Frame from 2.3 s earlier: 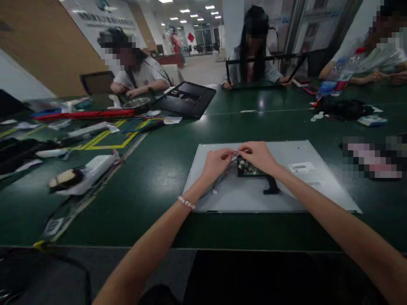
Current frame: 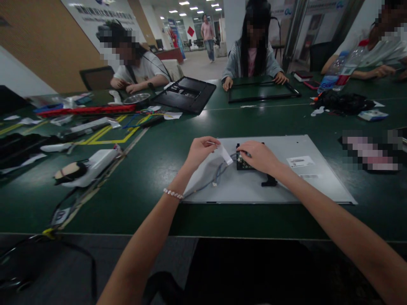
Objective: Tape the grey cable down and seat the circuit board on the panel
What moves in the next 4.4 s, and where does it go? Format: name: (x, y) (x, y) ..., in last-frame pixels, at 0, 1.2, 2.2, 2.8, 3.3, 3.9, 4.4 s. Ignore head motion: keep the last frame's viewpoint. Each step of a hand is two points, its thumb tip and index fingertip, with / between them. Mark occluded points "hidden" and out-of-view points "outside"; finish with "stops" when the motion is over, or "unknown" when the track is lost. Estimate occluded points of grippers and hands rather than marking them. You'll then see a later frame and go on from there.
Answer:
grey metal display panel: (264, 169) (264, 169) (264, 169) (264, 169) (251, 169) (222, 167) (203, 163)
green circuit board in black bracket: (251, 161) (251, 161) (251, 161) (251, 161) (251, 161) (218, 156) (195, 152)
long white tape strip: (226, 155) (224, 162) (224, 161) (219, 162) stops
left hand: (216, 146)/(220, 145) (218, 159)/(224, 158) (227, 166)/(226, 158) (221, 144)/(223, 143) (221, 147)/(224, 147) (223, 150)/(224, 149) (223, 154)/(225, 149)
right hand: (242, 153)/(235, 153) (233, 171)/(230, 174) (229, 196)/(225, 179) (303, 174)/(294, 158) (294, 173)/(285, 158) (260, 172)/(254, 156) (234, 166)/(232, 152)

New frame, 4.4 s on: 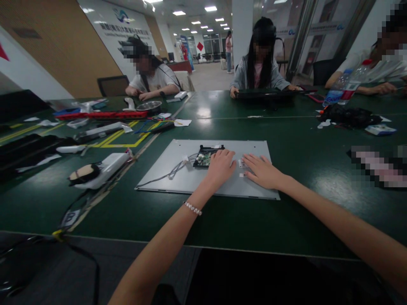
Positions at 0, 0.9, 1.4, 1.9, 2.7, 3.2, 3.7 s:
grey metal display panel: (215, 169) (202, 166) stops
green circuit board in black bracket: (209, 158) (200, 155) (194, 148) stops
long white tape strip: (187, 162) (187, 162) (187, 162) (187, 162) (174, 133) (194, 131) (194, 131)
short white tape piece: (264, 152) (264, 152) (264, 152) (264, 152) (264, 152) (200, 129) hidden
left hand: (234, 161)/(235, 157) (215, 158)/(213, 154) (205, 147)/(205, 145) (204, 148)/(201, 142) (168, 135)/(169, 132) (194, 138)/(196, 135) (197, 141)/(201, 135)
right hand: (244, 174)/(241, 160) (231, 169)/(230, 157) stops

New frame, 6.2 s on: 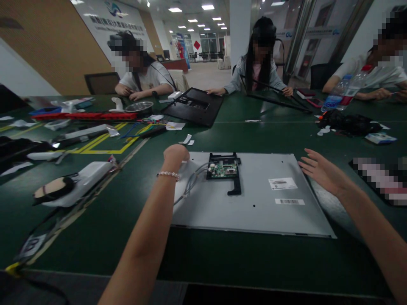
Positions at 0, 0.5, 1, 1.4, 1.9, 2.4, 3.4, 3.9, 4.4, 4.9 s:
green circuit board in black bracket: (223, 169) (223, 169) (223, 169) (223, 169) (223, 169) (223, 169) (255, 175) stops
right hand: (309, 154)/(305, 149) (303, 163)/(310, 149) (297, 169)/(297, 158) (299, 168)/(298, 159) (300, 168)/(298, 160) (298, 165)/(292, 153) (254, 182)/(254, 153) (339, 249)/(320, 215) (359, 288)/(332, 261) (272, 177)/(266, 154)

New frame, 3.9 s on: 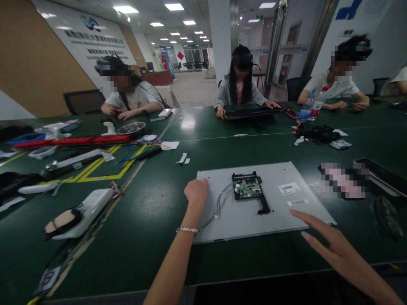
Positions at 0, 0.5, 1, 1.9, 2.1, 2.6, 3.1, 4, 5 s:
long white tape strip: (182, 158) (182, 158) (182, 158) (182, 158) (182, 158) (182, 158) (182, 158) (222, 170) (218, 173)
short white tape piece: (187, 161) (187, 161) (187, 161) (187, 161) (187, 161) (187, 161) (189, 160) hidden (226, 176)
left hand: (204, 179)/(198, 187) (202, 180)/(196, 186) (202, 181)/(196, 186) (203, 182)/(196, 187) (202, 183)/(196, 188) (186, 168)/(182, 165) (190, 162)/(189, 161) (220, 175)/(223, 175) (218, 180)/(223, 168)
right hand: (305, 238)/(294, 216) (319, 262)/(304, 248) (259, 190)/(253, 172) (254, 183)/(249, 172) (258, 178)/(253, 173) (259, 177)/(254, 175) (258, 177)/(253, 176) (258, 179)/(253, 177) (262, 178)/(257, 169)

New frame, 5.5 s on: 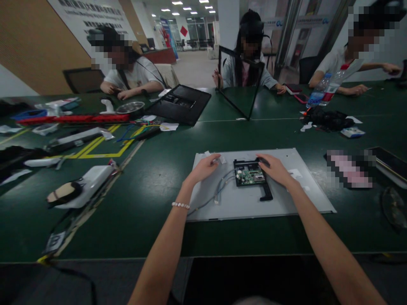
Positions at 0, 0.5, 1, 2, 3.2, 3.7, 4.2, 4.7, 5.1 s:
green circuit board in black bracket: (250, 174) (249, 174) (250, 173) (249, 174) (246, 181) (253, 182) stops
long white tape strip: (215, 160) (208, 154) (215, 161) stops
left hand: (216, 163)/(221, 156) (212, 163)/(217, 153) (208, 163)/(218, 156) (242, 186)/(243, 161) (245, 190)/(244, 167) (246, 192)/(244, 162) stops
right hand: (260, 163)/(255, 156) (260, 163)/(255, 157) (260, 163)/(255, 157) (260, 163)/(255, 158) (226, 163)/(223, 161) (251, 154)/(249, 155) (259, 163)/(254, 163) stops

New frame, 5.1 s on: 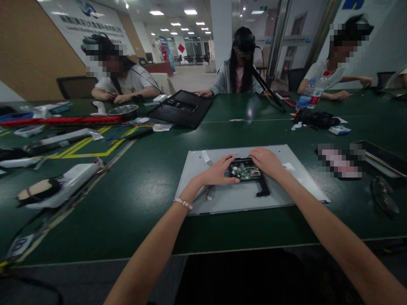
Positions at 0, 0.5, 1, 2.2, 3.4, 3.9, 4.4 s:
long white tape strip: (206, 157) (206, 157) (206, 157) hidden (220, 173) stops
left hand: (239, 182)/(238, 157) (238, 182)/(238, 159) (238, 182)/(237, 158) (227, 160)/(228, 146) (215, 163)/(217, 163) (214, 170)/(218, 170) (214, 169)/(220, 166)
right hand: (254, 157)/(248, 157) (251, 159)/(246, 160) (249, 157)/(246, 159) (253, 155)/(249, 153) (242, 166)/(233, 161) (229, 184)/(218, 184) (228, 185)/(223, 187)

